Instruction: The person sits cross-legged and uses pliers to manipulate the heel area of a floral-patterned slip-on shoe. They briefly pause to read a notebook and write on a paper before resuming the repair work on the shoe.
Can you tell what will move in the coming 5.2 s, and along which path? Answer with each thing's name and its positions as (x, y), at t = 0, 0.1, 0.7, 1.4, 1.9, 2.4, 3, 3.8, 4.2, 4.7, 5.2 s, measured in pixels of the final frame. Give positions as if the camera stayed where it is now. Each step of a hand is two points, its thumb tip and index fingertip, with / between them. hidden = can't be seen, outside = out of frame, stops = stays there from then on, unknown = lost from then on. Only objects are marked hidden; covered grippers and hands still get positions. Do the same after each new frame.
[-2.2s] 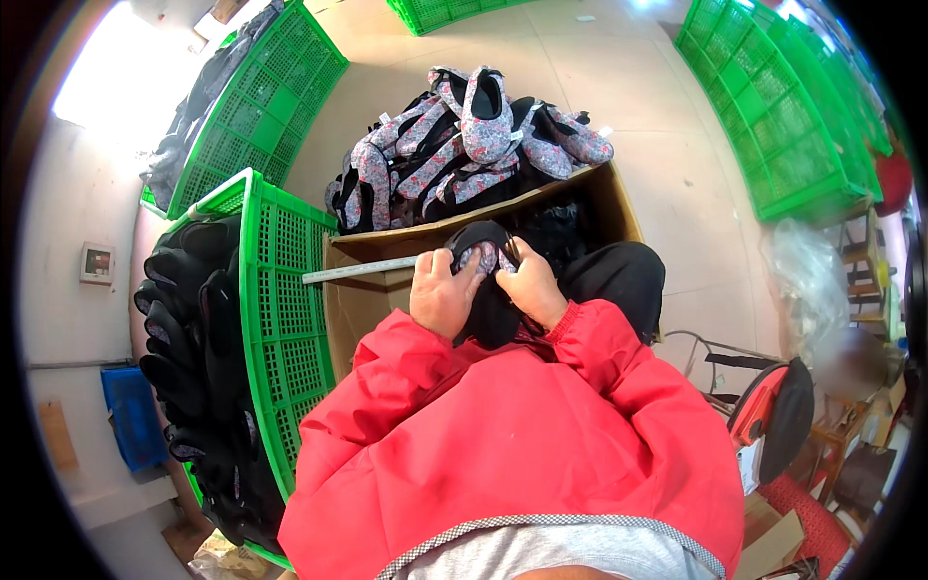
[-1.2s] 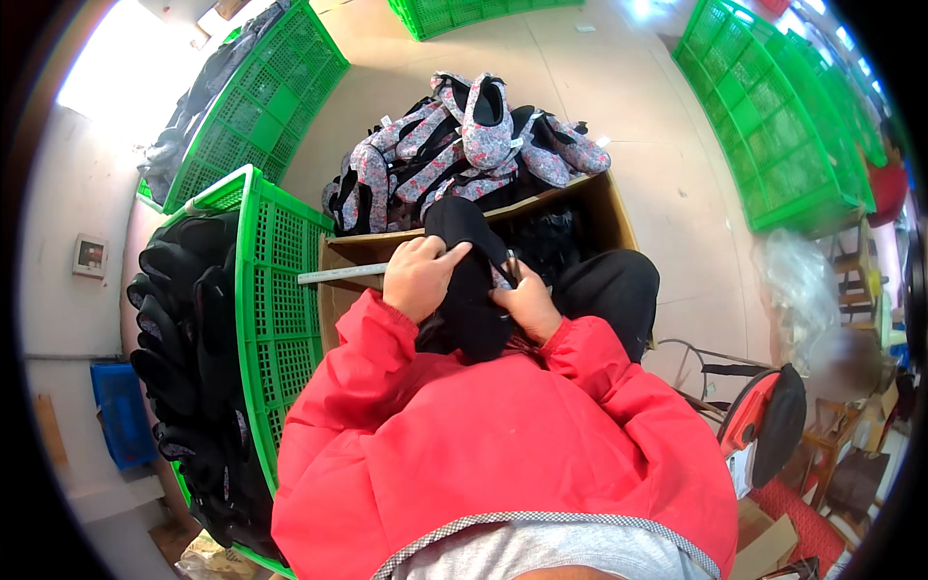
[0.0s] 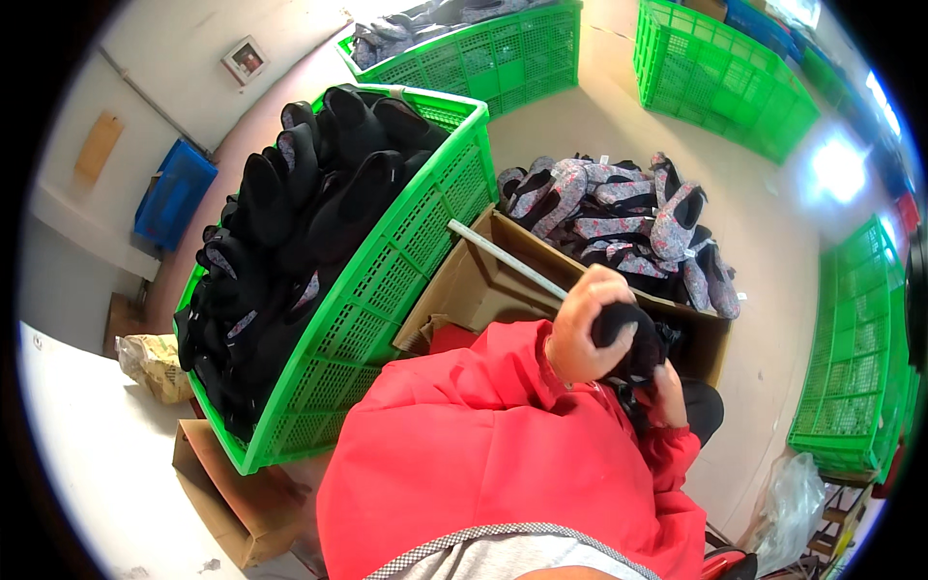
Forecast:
black shoe with floral lining: (629, 338) (633, 336) (570, 277) hidden hidden hidden hidden hidden hidden hidden hidden
small metal snips (pliers): hidden hidden (659, 357) hidden hidden hidden hidden hidden (666, 411) stops
small white notebook: outside outside outside outside outside outside outside (734, 502) (671, 367) (675, 373) (662, 347)
left hand: (630, 325)/(628, 299) (629, 328)/(619, 290) (501, 268)/(508, 245) (577, 254)/(570, 220) (695, 536)/(711, 552) outside outside (755, 471)/(752, 477) (668, 340)/(670, 340) (637, 390)/(671, 352) (645, 355)/(655, 346)
right hand: (659, 365)/(648, 349) (679, 348)/(662, 345) (659, 349)/(645, 344) (645, 377)/(640, 365) (660, 392)/(657, 379) (690, 427)/(687, 412) (694, 444)/(690, 429) (699, 454)/(695, 438) (655, 404)/(653, 396) (663, 400)/(664, 384) (659, 403)/(658, 393)

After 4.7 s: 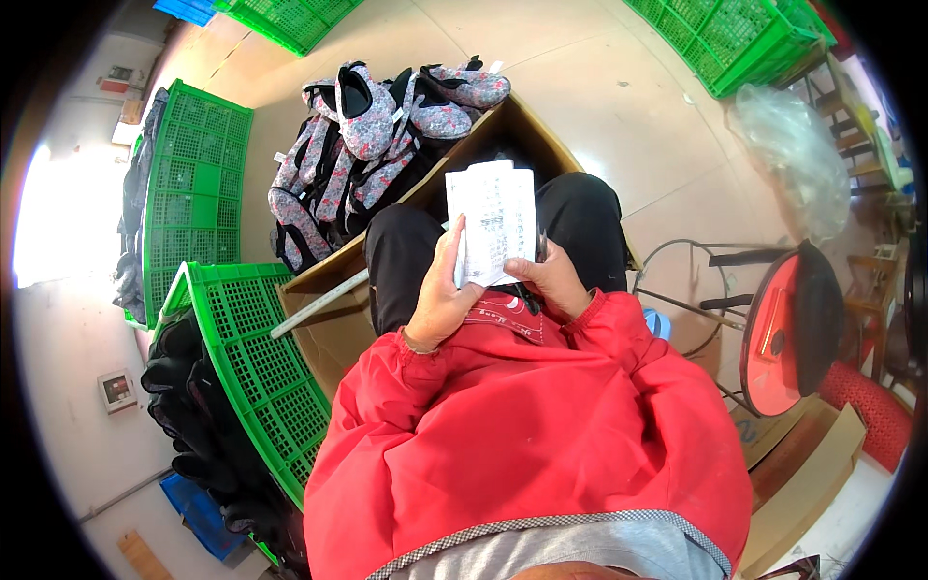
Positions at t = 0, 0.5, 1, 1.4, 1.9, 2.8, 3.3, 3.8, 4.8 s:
small white notebook: (492, 223) (454, 222) (470, 224) (464, 226) stops
left hand: (480, 282)/(461, 219) (444, 254)/(452, 226) (470, 285)/(471, 233) (428, 253)/(461, 225) (424, 249)/(458, 225) unknown

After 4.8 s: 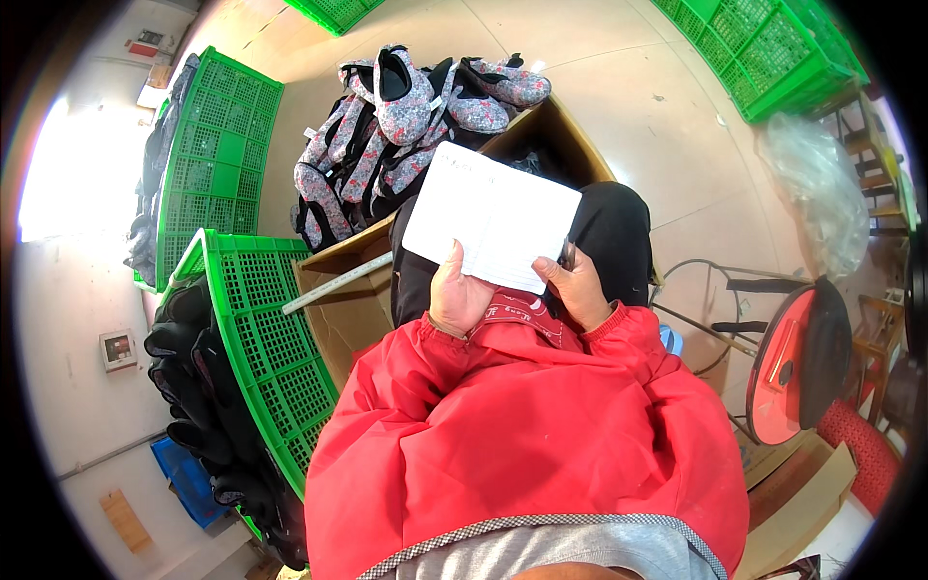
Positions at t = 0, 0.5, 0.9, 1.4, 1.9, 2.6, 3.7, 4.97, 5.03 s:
small metal snips (pliers): (568, 257) (569, 257) (569, 257) (568, 258) (569, 257) (568, 256) (549, 232) hidden hidden
small white notebook: (490, 217) (491, 218) (491, 218) (490, 218) (491, 218) (491, 218) (534, 208) (801, 440) (800, 438)
right hand: (538, 258)/(533, 246) (538, 258)/(534, 247) (538, 259)/(532, 247) (538, 259)/(533, 247) (538, 259)/(533, 247) (539, 258)/(534, 245) (538, 227)/(518, 230) unknown

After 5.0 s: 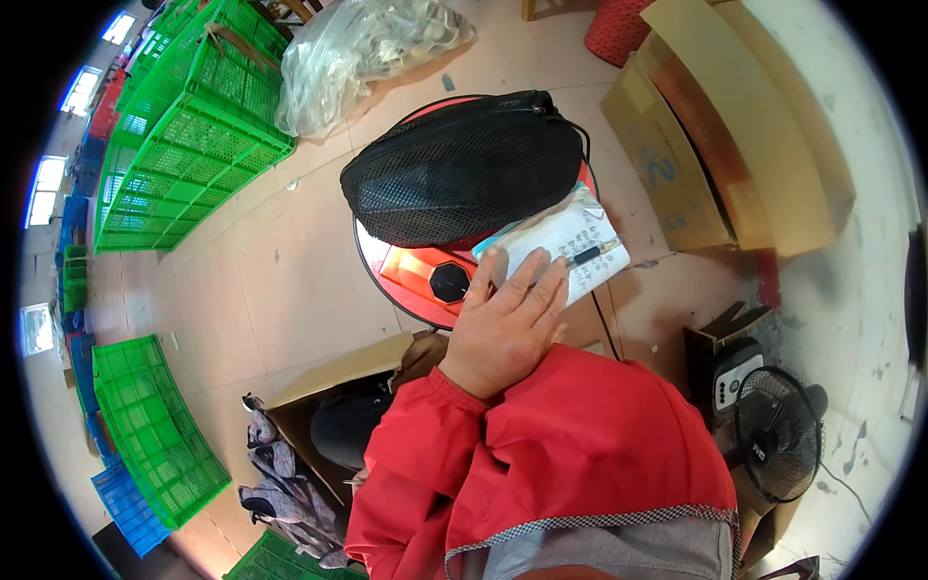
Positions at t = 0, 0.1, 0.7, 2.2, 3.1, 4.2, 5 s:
small metal snips (pliers): hidden hidden hidden (445, 410) (636, 235) (636, 229) (634, 228)
small white notebook: (558, 248) (556, 249) (553, 248) (534, 284) (559, 244) stops
clear pen with black grip: (583, 257) (582, 257) (576, 256) (541, 292) (577, 253) (570, 257) (495, 269)
left hand: (550, 319)/(561, 285) (551, 319)/(560, 286) (548, 300)/(550, 275) (364, 425)/(362, 410) (533, 280)/(536, 263) (532, 282)/(531, 268) (538, 284)/(527, 274)

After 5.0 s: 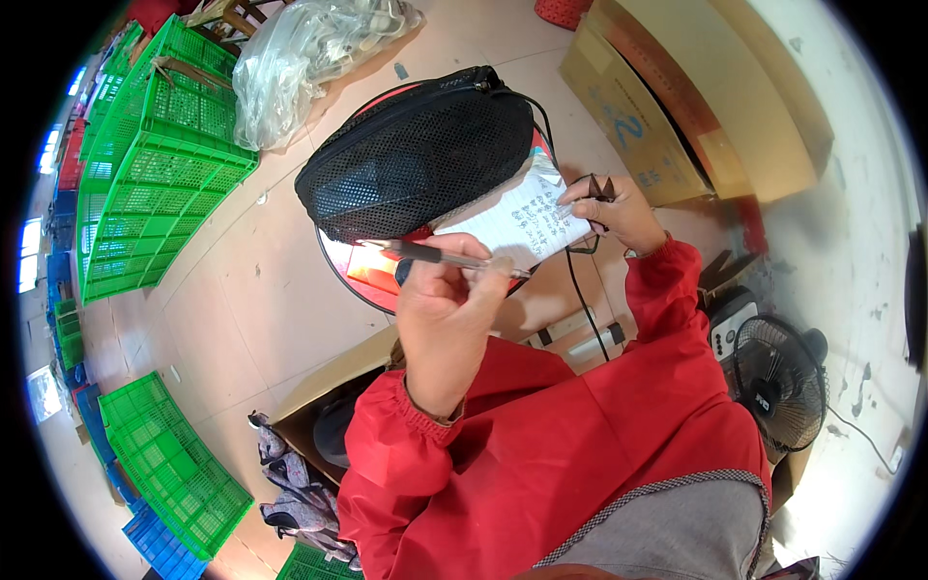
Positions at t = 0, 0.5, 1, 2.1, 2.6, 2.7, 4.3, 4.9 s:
small metal snips (pliers): (600, 191) (599, 192) (599, 191) (598, 190) (597, 191) (599, 191) hidden (271, 541)
small white notebook: (518, 219) (511, 219) (510, 220) (514, 217) (514, 219) (513, 221) (503, 239) (503, 239)
clear pen with black grip: (447, 258) (515, 262) (527, 231) (535, 223) (536, 223) (536, 223) (505, 258) (505, 258)
left hand: (500, 264)/(487, 256) (545, 305)/(528, 237) (504, 282)/(505, 235) (507, 262)/(505, 246) (508, 264)/(506, 244) (508, 263)/(507, 236) (409, 463)/(391, 453) (401, 545)/(387, 549)

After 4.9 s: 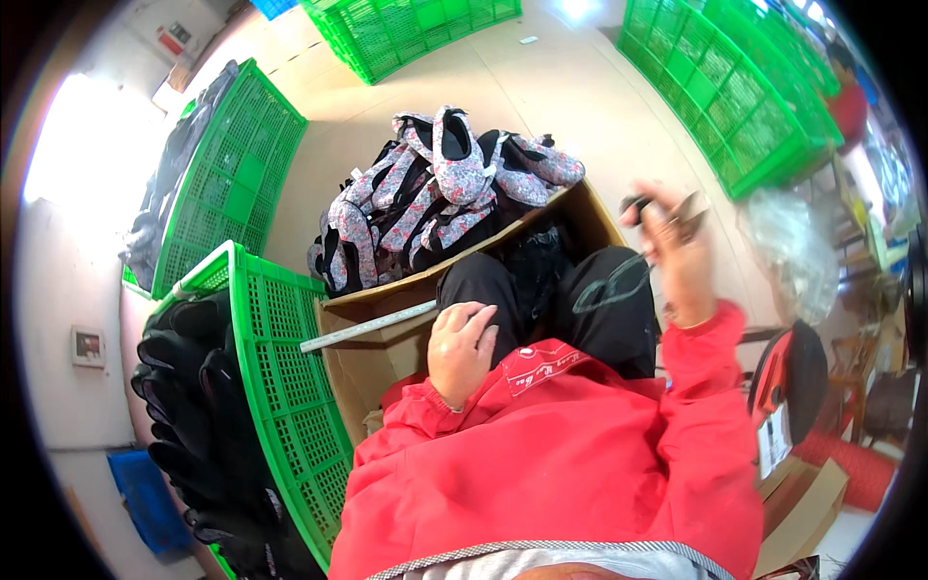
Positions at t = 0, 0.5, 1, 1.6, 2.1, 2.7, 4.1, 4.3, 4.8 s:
small metal snips (pliers): (682, 219) (583, 283) (582, 286) (534, 322) (553, 324) (568, 313) (561, 313) (561, 312) (554, 340)
floral slip-on shoe: (457, 157) (458, 156) (452, 194) (465, 372) (476, 378) (480, 387) (497, 380) stops
left hand: (495, 331)/(494, 311) (462, 187)/(422, 180) (435, 232)/(438, 215) (434, 415)/(433, 379) (469, 392)/(482, 338) (510, 348)/(517, 328) (496, 356)/(499, 354) stops
right hand: (650, 206)/(636, 184) (566, 292)/(554, 284) (563, 291)/(555, 283) (517, 337)/(520, 320) (533, 339)/(534, 334) (545, 324)/(546, 320) (541, 324)/(541, 324) (542, 324)/(542, 324) (562, 317)/(550, 331)

